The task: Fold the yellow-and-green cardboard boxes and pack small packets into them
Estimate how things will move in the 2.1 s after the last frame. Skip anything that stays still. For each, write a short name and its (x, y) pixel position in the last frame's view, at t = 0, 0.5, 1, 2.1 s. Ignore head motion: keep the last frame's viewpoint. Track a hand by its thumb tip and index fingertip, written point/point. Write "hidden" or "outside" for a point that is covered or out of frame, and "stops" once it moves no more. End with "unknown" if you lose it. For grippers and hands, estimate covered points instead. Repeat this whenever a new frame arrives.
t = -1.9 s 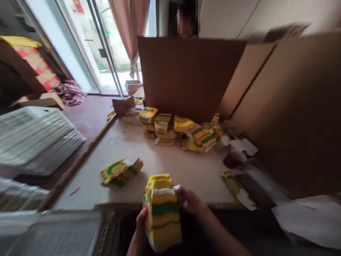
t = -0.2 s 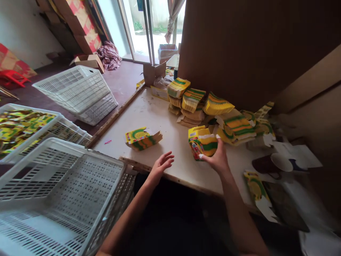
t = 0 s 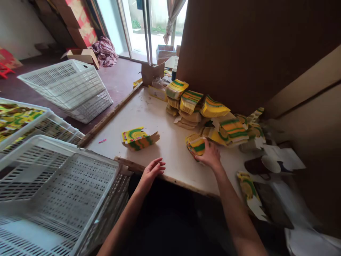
small stack of flat yellow-green boxes: (140, 139) (140, 139) (140, 138) (169, 152)
left hand: (161, 164)/(162, 159) (113, 152)/(120, 149) (131, 136)/(127, 135) unknown
right hand: (196, 155)/(203, 139) (164, 142)/(169, 133) (153, 134)/(154, 133) (191, 157)/(194, 149)

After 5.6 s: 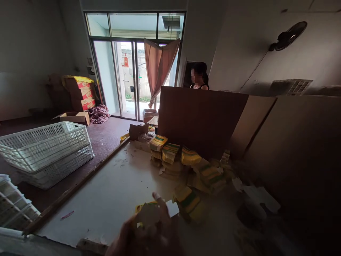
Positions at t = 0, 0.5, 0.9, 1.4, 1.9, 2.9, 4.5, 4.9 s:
yellow-green cardboard box: (149, 215) (153, 224) (148, 227) (135, 240) (137, 238) outside stops
yellow-green cardboard box: hidden hidden hidden hidden hidden (111, 245) outside (135, 240)
right hand: (142, 226)/(141, 210) (144, 224)/(134, 222) (143, 227)/(139, 207) (142, 254)/(137, 235) (143, 248)/(147, 209) outside/(138, 245) (149, 241)/(145, 222) (139, 254)/(134, 228)

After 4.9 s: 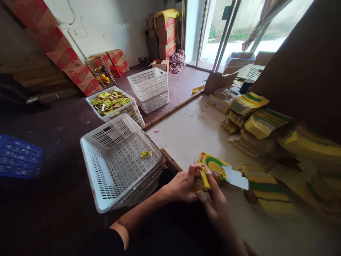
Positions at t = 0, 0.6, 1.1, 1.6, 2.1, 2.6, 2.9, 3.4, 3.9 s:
yellow-green cardboard box: (202, 178) (200, 181) (153, 151) (141, 157) stops
yellow-green cardboard box: hidden hidden (215, 165) (214, 163) (188, 170) (190, 171) (199, 173) (196, 172) (201, 167)
left hand: (203, 195)/(203, 172) (199, 194)/(200, 173) (156, 161)/(152, 147) (180, 174)/(179, 156) (177, 158)/(186, 159) unknown
right hand: (199, 186)/(200, 169) (206, 190)/(200, 181) (219, 176)/(221, 167) (220, 175)/(223, 167) (192, 196)/(194, 181) (195, 190)/(195, 178) (206, 181)/(202, 181) (201, 192)/(197, 175) (205, 188)/(199, 174)

